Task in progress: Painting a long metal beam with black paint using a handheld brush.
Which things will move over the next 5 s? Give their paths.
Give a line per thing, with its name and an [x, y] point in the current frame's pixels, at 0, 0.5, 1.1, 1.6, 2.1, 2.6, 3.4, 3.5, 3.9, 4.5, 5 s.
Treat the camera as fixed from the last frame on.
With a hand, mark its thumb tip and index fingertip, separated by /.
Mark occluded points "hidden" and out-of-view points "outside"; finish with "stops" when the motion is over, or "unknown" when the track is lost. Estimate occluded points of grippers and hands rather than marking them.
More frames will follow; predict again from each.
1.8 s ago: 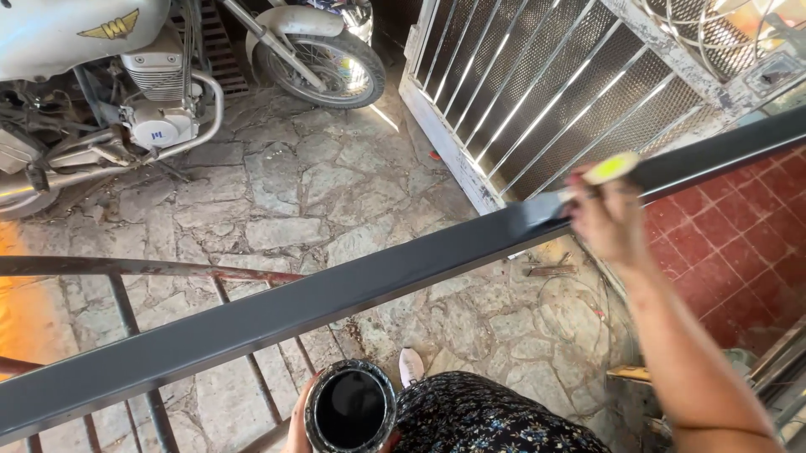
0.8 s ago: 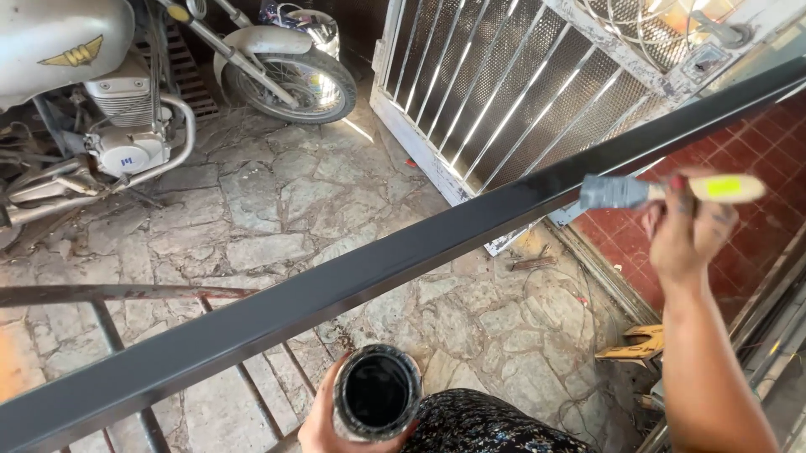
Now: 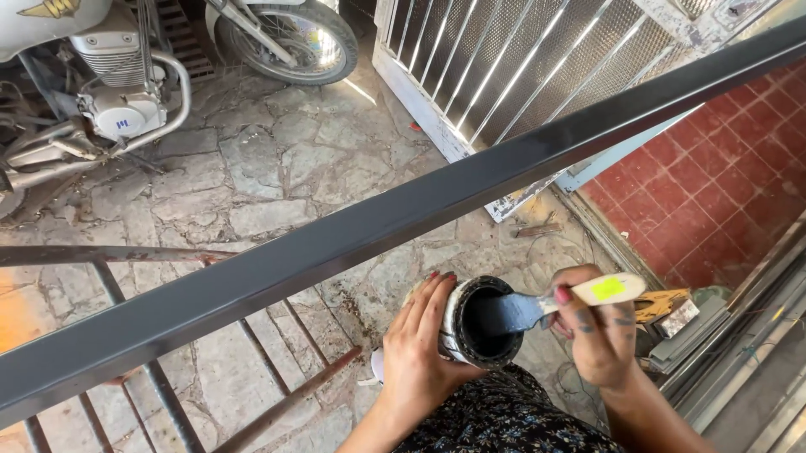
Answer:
wooden paintbrush with yellow sticker: [554, 302] [597, 209] [609, 95] [582, 101] [630, 62] [559, 84] [524, 102] [528, 108] [557, 109] [648, 89] [578, 146]
open can of black paint: [482, 322] [513, 270] [491, 268] [474, 273] [445, 291] [426, 297] [417, 303] [418, 304] [419, 303] [429, 305] [440, 300]
left hand: [491, 373]/[446, 280] [542, 301]/[474, 234] [531, 274]/[452, 252] [514, 281]/[434, 251] [481, 302]/[405, 270] [461, 313]/[380, 277] [453, 318]/[375, 279] [452, 320]/[377, 277] [456, 318]/[382, 276] [467, 317]/[394, 284] [477, 313]/[403, 276]
right hand: [568, 298]/[562, 300] [612, 194]/[599, 197] [619, 79]/[610, 88] [589, 87]/[580, 90] [635, 47]/[628, 51] [561, 66]/[559, 66] [527, 84]/[525, 86] [530, 93]/[525, 96] [553, 97]/[548, 98] [662, 71]/[651, 79] [590, 138]/[582, 136]

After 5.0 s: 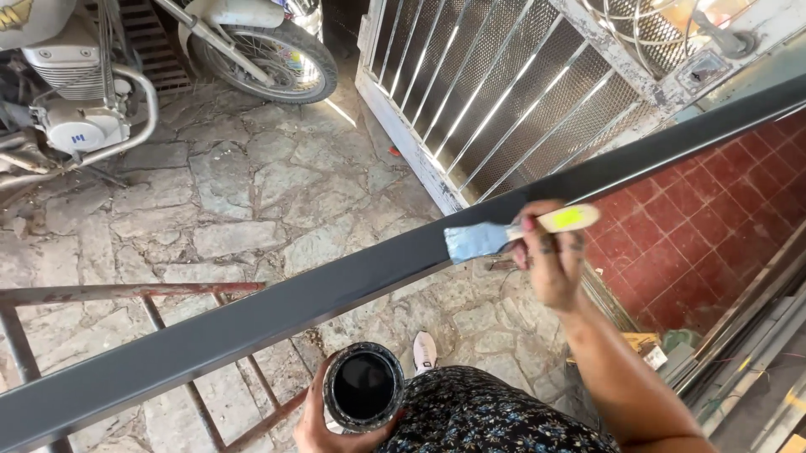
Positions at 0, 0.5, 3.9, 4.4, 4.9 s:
wooden paintbrush with yellow sticker: [519, 232] [605, 226] [584, 151] [647, 171] [670, 164]
open can of black paint: [363, 388] [366, 389] hidden hidden [467, 350]
right hand: [531, 225]/[523, 222] [616, 219]/[609, 218] [592, 136]/[579, 143] [661, 153]/[644, 159] [682, 151]/[674, 158]

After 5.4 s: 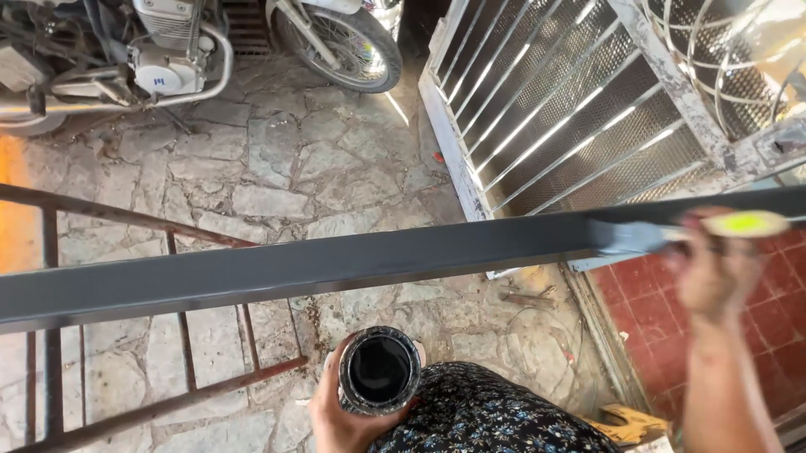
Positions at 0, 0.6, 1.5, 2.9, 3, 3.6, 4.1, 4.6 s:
wooden paintbrush with yellow sticker: [683, 233] [375, 246] [650, 223] [797, 227] [739, 288] [617, 332] [644, 301] [698, 213]
open can of black paint: [379, 370] [297, 382] [255, 367] [507, 341] [524, 340] [560, 346] [556, 334] [524, 338]
left hand: [411, 401]/[342, 337] [330, 414]/[263, 344] [273, 405]/[237, 324] [528, 381]/[489, 296] [535, 384]/[503, 294] [561, 393]/[533, 302] [574, 377]/[524, 291] [552, 375]/[494, 297]
right hand: [690, 218]/[694, 217] [383, 238]/[382, 233] [657, 204]/[658, 203] outside [764, 276]/outside [623, 333]/[611, 327] [660, 290]/[644, 292] [727, 199]/[706, 204]

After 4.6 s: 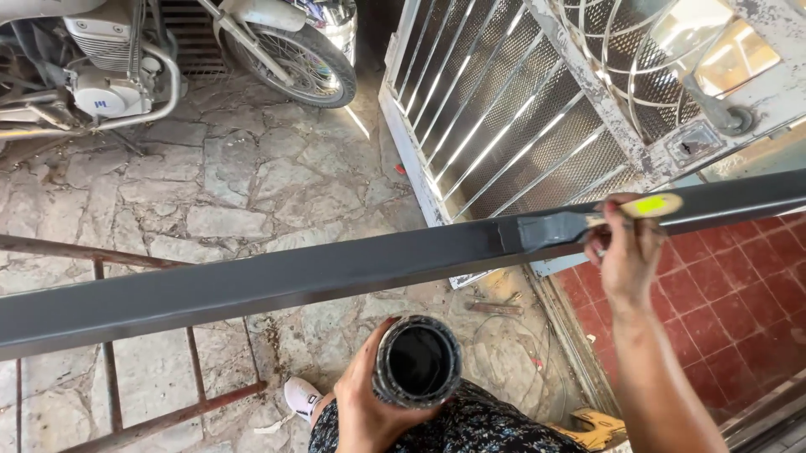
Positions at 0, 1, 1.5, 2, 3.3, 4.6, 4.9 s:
wooden paintbrush with yellow sticker: [592, 220] [585, 208] [545, 200] [508, 231] [434, 264] [685, 209] [589, 204]
open can of black paint: [417, 361] [383, 364] [384, 368] [379, 374] [367, 396] [386, 377] [391, 365]
left hand: [446, 399]/[386, 319] [417, 387]/[354, 326] [418, 396]/[352, 335] [410, 402]/[346, 339] [401, 429]/[332, 359] [406, 416]/[374, 328] [409, 405]/[384, 315]
right hand: [616, 206]/[599, 211] [598, 192]/[586, 193] [552, 182]/[548, 179] [516, 222]/[505, 223] [441, 261]/[430, 256] [696, 192]/[687, 197] [594, 190]/[591, 190]

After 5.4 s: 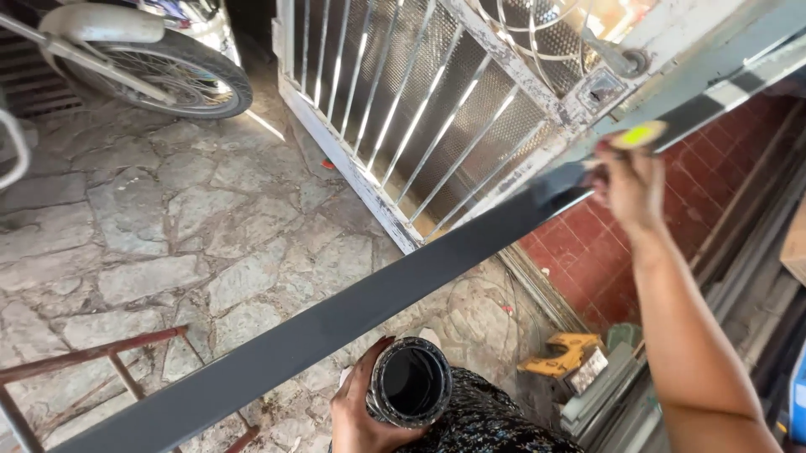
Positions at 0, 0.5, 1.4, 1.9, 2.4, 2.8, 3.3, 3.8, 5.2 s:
wooden paintbrush with yellow sticker: [597, 160] [587, 289] [612, 239] [621, 154] [604, 159] [630, 153] [548, 168] [584, 152] [609, 164]
open can of black paint: [409, 383] [515, 326] [539, 310] [507, 325] [490, 329] [479, 337] [460, 345] [446, 351] [446, 345]
left hand: [437, 414]/[385, 336] [539, 357]/[480, 296] [569, 338]/[501, 286] [537, 352]/[469, 298] [518, 359]/[450, 301] [508, 365]/[439, 310] [492, 375]/[418, 317] [478, 379]/[406, 324] [470, 379]/[416, 314]
right hand: [598, 147]/[594, 147] [592, 286]/[605, 279] [624, 224]/[615, 224] [634, 137]/[628, 138] [607, 142]/[603, 141] [643, 136]/[632, 146] [555, 152]/[547, 157] [588, 138]/[585, 134] [617, 149]/[608, 145]

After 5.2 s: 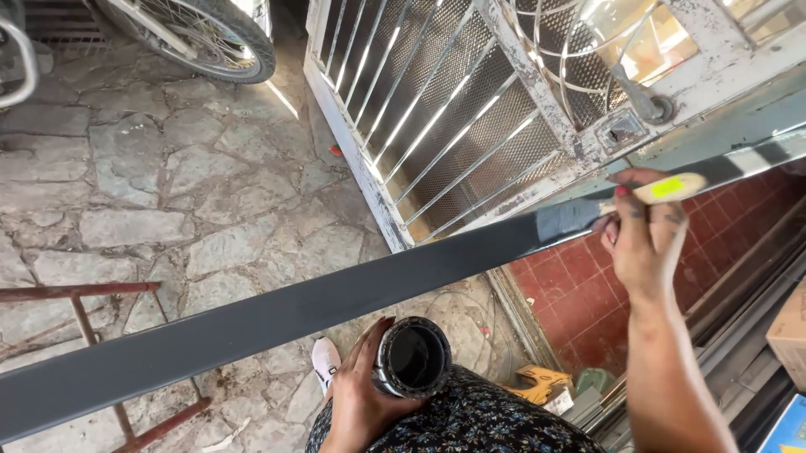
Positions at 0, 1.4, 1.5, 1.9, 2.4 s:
wooden paintbrush with yellow sticker: [613, 205] [568, 332] [592, 325] [629, 277] [644, 192]
open can of black paint: [411, 357] [533, 344] [537, 339] [559, 329] [552, 336]
left hand: [428, 397]/[386, 319] [538, 384]/[512, 303] [542, 381]/[513, 300] [576, 368]/[524, 293] [579, 367]/[517, 304]
right hand: [624, 191]/[616, 185] [564, 335]/[553, 329] [592, 319]/[581, 319] [643, 266]/[638, 259] [665, 176]/[649, 185]

